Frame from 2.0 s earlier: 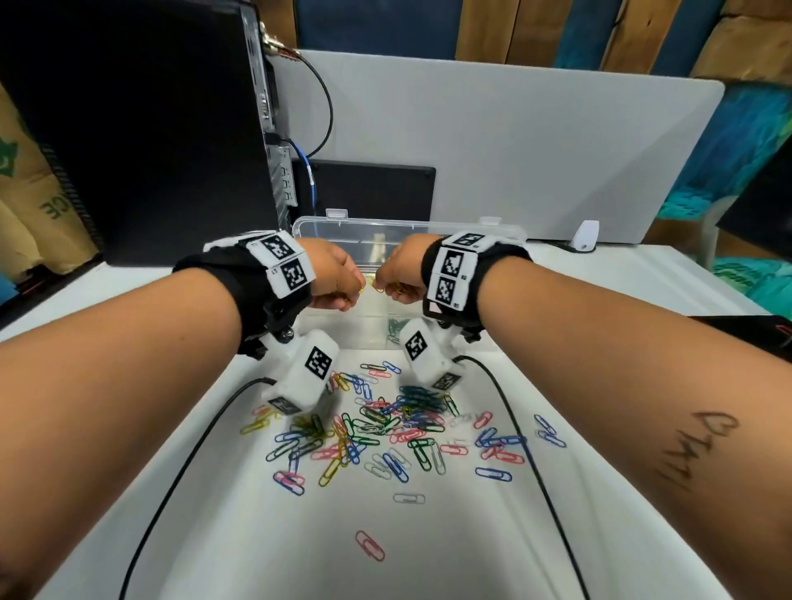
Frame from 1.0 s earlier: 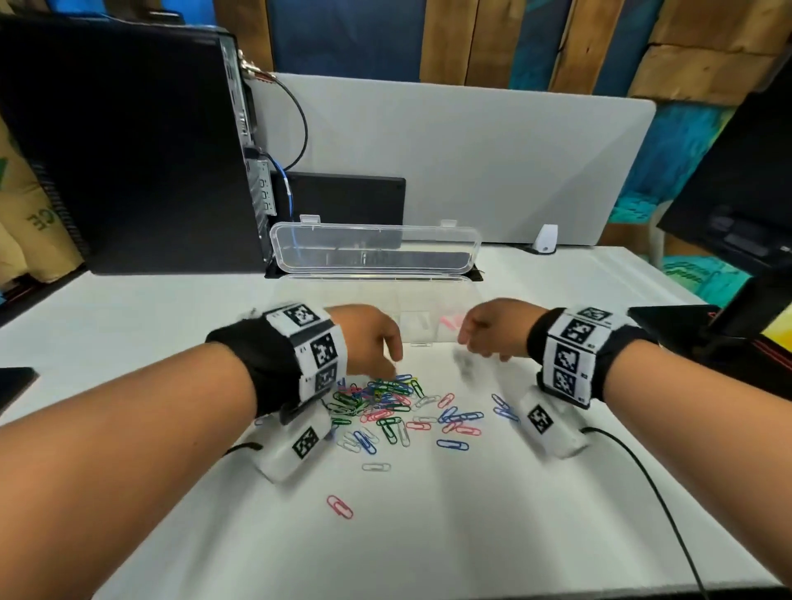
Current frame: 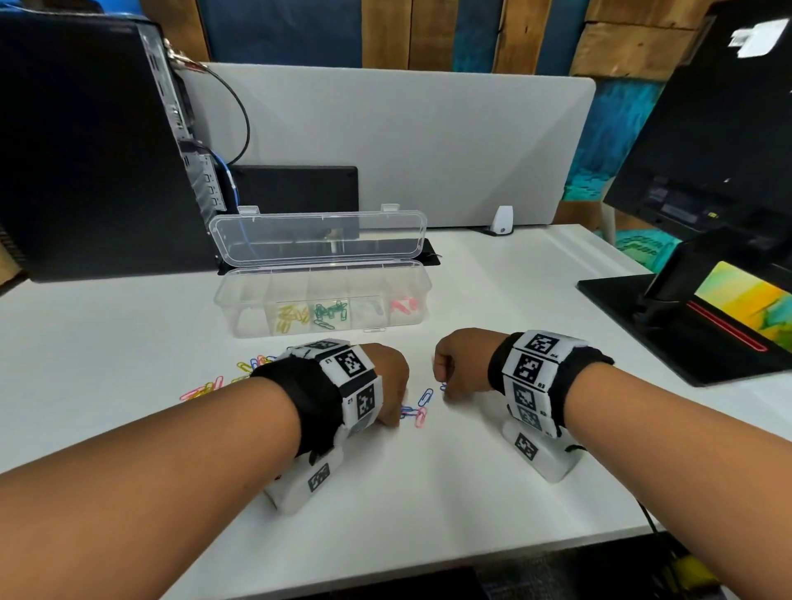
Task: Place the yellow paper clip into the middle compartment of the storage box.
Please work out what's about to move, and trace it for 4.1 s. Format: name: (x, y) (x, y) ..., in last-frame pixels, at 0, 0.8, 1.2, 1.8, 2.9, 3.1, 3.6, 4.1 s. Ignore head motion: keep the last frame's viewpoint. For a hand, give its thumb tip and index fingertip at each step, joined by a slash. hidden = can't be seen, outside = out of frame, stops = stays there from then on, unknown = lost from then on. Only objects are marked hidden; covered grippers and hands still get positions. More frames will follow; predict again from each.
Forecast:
bunch of blue paper clips: (407, 412) (376, 417) (376, 417) (384, 418) hidden hidden (331, 341) (296, 353)
bunch of blue paper clips: (444, 387) hidden hidden hidden hidden hidden hidden (414, 357)
left hand: (398, 410)/(393, 394) (395, 377)/(396, 382) (364, 380)/(371, 383) (380, 418)/(379, 412) (391, 397)/(387, 388) (377, 387)/(368, 381) (323, 345)/(338, 344) (316, 351)/(307, 357)
right hand: (443, 391)/(438, 378) (442, 393)/(439, 379) (437, 378)/(429, 384) (428, 389)/(421, 388) (400, 418)/(408, 405) (399, 412)/(408, 402) (403, 376)/(413, 384) (401, 354)/(385, 362)

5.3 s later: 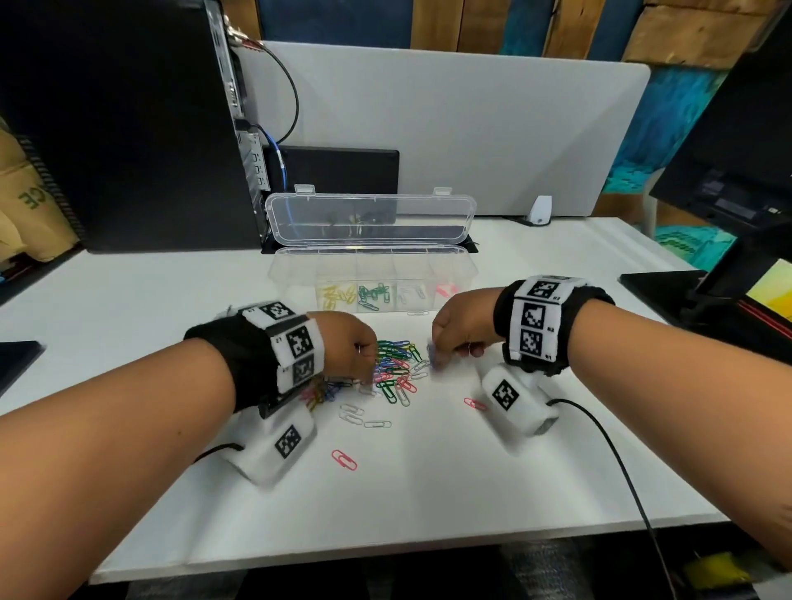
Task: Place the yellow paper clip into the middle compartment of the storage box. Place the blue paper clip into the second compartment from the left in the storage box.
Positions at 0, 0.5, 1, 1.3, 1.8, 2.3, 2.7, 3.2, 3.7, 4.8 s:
pink paper clip: (443, 364) (443, 364) (443, 364) (443, 364) (443, 364) (443, 364) (443, 364) (457, 385) hidden hidden
bunch of blue paper clips: hidden (325, 286) (321, 258) (296, 252) (300, 296) stops
bunch of blue paper clips: hidden (417, 288) (403, 258) (344, 247) (304, 294) stops
left hand: (370, 367)/(362, 366) (332, 283)/(336, 277) (310, 254)/(345, 247) (270, 259)/(312, 237) (274, 258)/(304, 240) (344, 311)/(364, 308) (412, 386)/(396, 374) (418, 389)/(409, 375) (417, 383)/(418, 381) (409, 391)/(410, 389)
right hand: (436, 360)/(445, 356) (405, 292)/(391, 285) (414, 250)/(391, 247) (365, 247)/(336, 241) (328, 245)/(300, 234) (403, 301)/(395, 305) (456, 380)/(432, 355) (463, 398)/(450, 378) (459, 381)/(469, 383) (464, 398)/(471, 392)

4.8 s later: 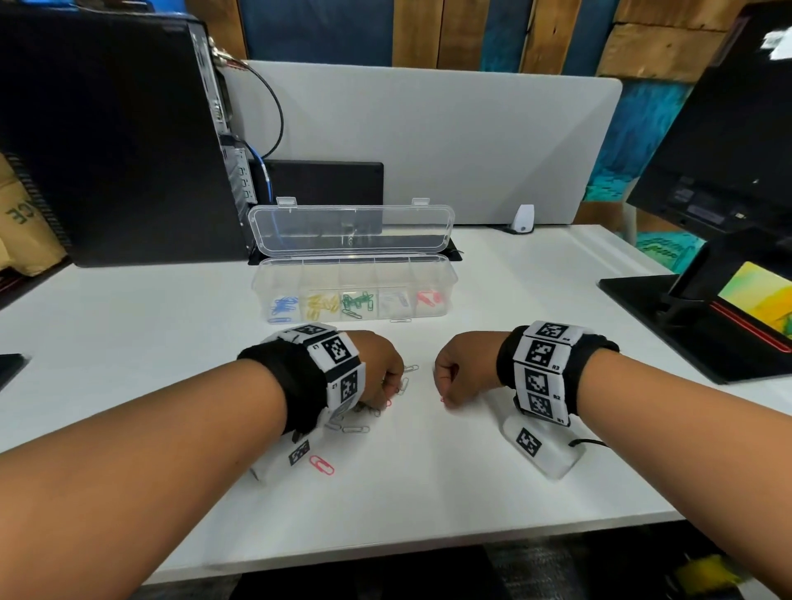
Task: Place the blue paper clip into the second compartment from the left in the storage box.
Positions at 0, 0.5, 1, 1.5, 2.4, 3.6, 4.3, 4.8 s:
bunch of pink paper clips: (387, 402) (355, 375) (321, 347) hidden hidden hidden (287, 348) hidden
left hand: (388, 396)/(389, 394) (391, 394)/(387, 386) (320, 338)/(321, 332) (312, 354)/(303, 364) (353, 380)/(362, 373) (367, 392)/(357, 385) (298, 343)/(308, 349) (285, 367)/(282, 371)
right hand: (442, 403)/(448, 396) (429, 370)/(419, 373) (405, 345)/(404, 355) (382, 364)/(379, 366) (389, 372)/(395, 365) (393, 368)/(402, 364) (370, 365)/(361, 392) (311, 470)/(327, 438)

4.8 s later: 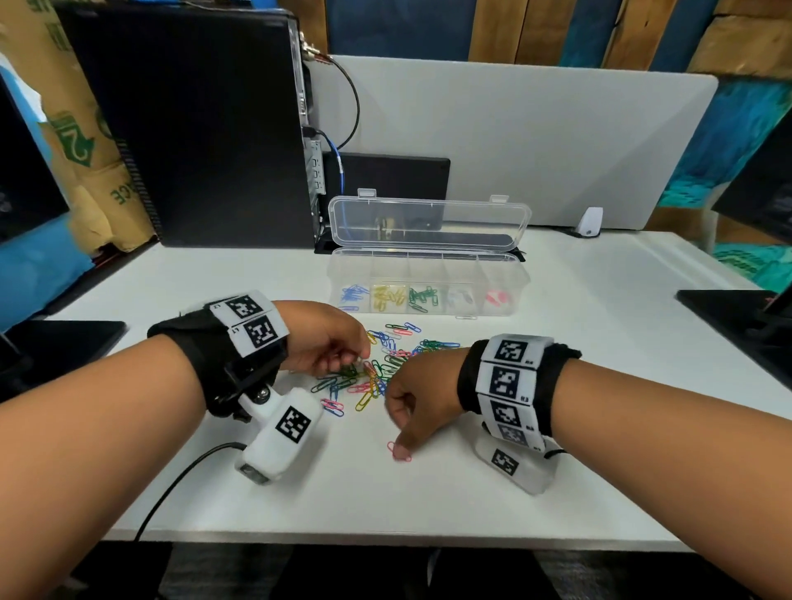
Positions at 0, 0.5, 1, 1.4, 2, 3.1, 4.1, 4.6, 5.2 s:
pink paper clip: (398, 452) (404, 428) hidden hidden hidden hidden hidden hidden hidden
bunch of pink paper clips: hidden hidden hidden (339, 349) hidden hidden hidden (387, 335) (377, 323)
left hand: (364, 353)/(364, 357) (342, 407)/(341, 397) (344, 408)/(344, 409) (348, 349)/(352, 337) (369, 390)/(365, 378) (373, 384)/(365, 381) (359, 393)/(362, 387) (383, 345)/(398, 343) (390, 305)/(392, 318)
right hand: (389, 455)/(404, 426) (402, 427)/(408, 418) (441, 369)/(447, 370) (458, 358)/(451, 351) (442, 363)/(443, 365) (442, 365)/(442, 364) (447, 393)/(460, 385) (459, 382)/(460, 377) (466, 360)/(474, 356)

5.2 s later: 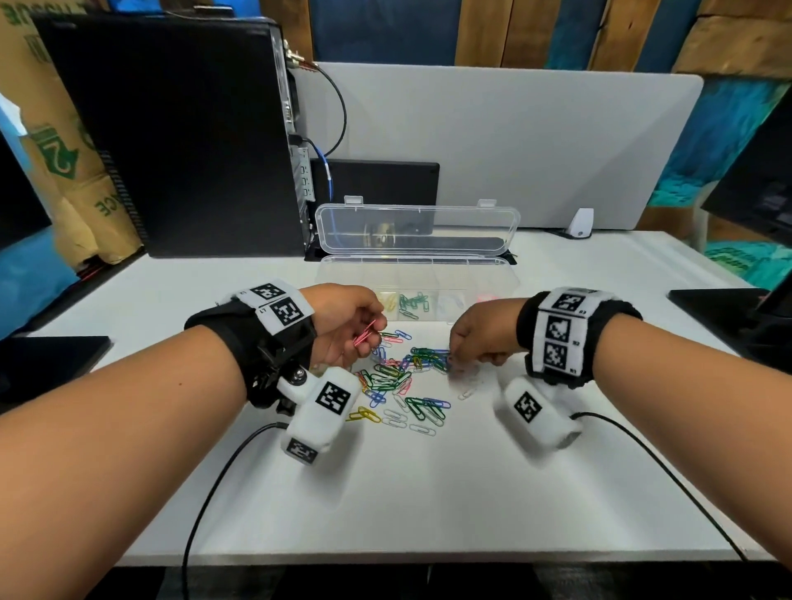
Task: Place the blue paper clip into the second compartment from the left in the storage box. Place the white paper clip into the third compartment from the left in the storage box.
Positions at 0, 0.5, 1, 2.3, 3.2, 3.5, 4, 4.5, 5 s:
bunch of pink paper clips: (365, 333) (458, 269) hidden (488, 303) stops
bunch of white paper clips: (395, 418) (395, 418) (395, 418) (402, 411) (403, 420) (403, 424) (396, 424) (398, 426) (395, 382)
bunch of white paper clips: hidden (474, 381) (474, 381) (463, 394) (461, 401) (464, 392) (471, 378) stops
left hand: (378, 313)/(379, 327) (452, 265)/(479, 264) (477, 258)/(499, 250) (403, 419)/(409, 393) (406, 415)/(407, 403) (402, 416)/(408, 412) (397, 419)/(398, 415) (395, 430)/(402, 419) (397, 396)/(413, 390)
right hand: (457, 368)/(465, 363) (505, 275)/(511, 268) (506, 261)/(502, 258) (464, 392)/(461, 389) (467, 405)/(468, 398) (464, 400)/(470, 390) (476, 380)/(469, 381) (473, 376)/(461, 383) (451, 419)/(449, 406)

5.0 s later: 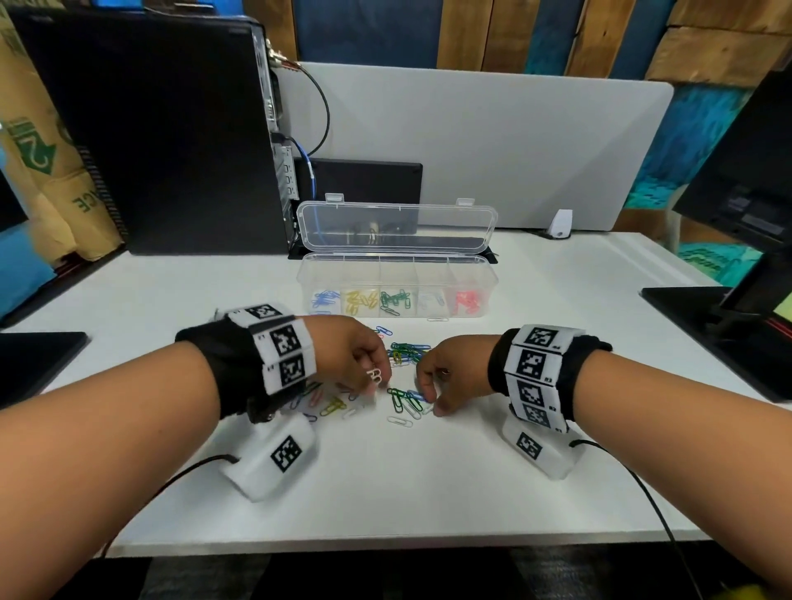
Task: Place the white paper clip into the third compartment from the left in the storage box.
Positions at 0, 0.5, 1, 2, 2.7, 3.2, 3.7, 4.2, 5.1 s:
bunch of white paper clips: (374, 375) (351, 355) hidden hidden hidden hidden (433, 299) stops
bunch of white paper clips: (451, 373) (445, 374) (436, 387) (417, 414) hidden hidden (436, 300) stops
left hand: (375, 389)/(391, 383) (382, 345)/(364, 352) (362, 413)/(359, 399) (366, 381)/(361, 372) (430, 262)/(433, 256) (432, 248)/(438, 256) (407, 312)/(417, 313) (402, 404)/(405, 378) (391, 396)/(393, 389)
right hand: (428, 411)/(427, 398) (437, 367)/(442, 372) (397, 413)/(402, 394) (418, 420)/(424, 411) (440, 259)/(446, 263) (440, 259)/(440, 251) (456, 278)/(445, 281) (414, 400)/(417, 380) (434, 355)/(443, 352)

